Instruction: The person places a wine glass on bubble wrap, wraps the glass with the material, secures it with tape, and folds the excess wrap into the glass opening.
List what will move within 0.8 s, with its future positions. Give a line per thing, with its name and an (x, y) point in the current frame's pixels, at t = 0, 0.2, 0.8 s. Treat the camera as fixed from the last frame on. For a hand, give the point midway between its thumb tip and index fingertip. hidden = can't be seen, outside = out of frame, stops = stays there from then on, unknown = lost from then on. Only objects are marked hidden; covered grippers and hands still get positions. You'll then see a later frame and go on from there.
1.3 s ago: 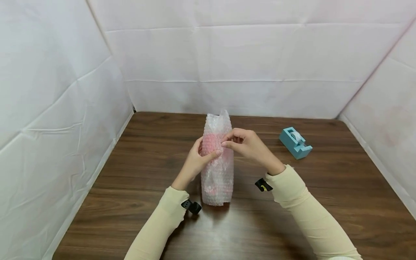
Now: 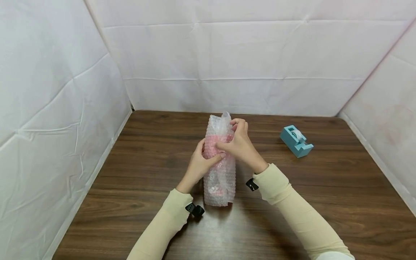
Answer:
right hand: (225, 134) (228, 133) (236, 135)

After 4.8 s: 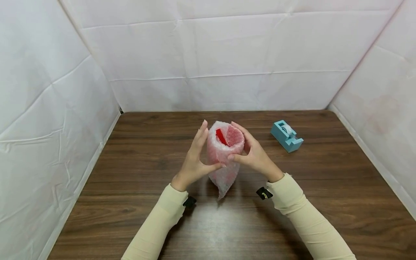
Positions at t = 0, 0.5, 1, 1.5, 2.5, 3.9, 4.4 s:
bubble-wrapped red wine glass: (225, 156) (224, 159) (225, 162) (226, 162) (225, 160) (222, 149) (219, 129)
left hand: (219, 148) (228, 157) (223, 164) (224, 164) (220, 149) (215, 138) (214, 121)
right hand: (231, 138) (228, 142) (227, 145) (228, 145) (230, 143) (231, 135) (228, 118)

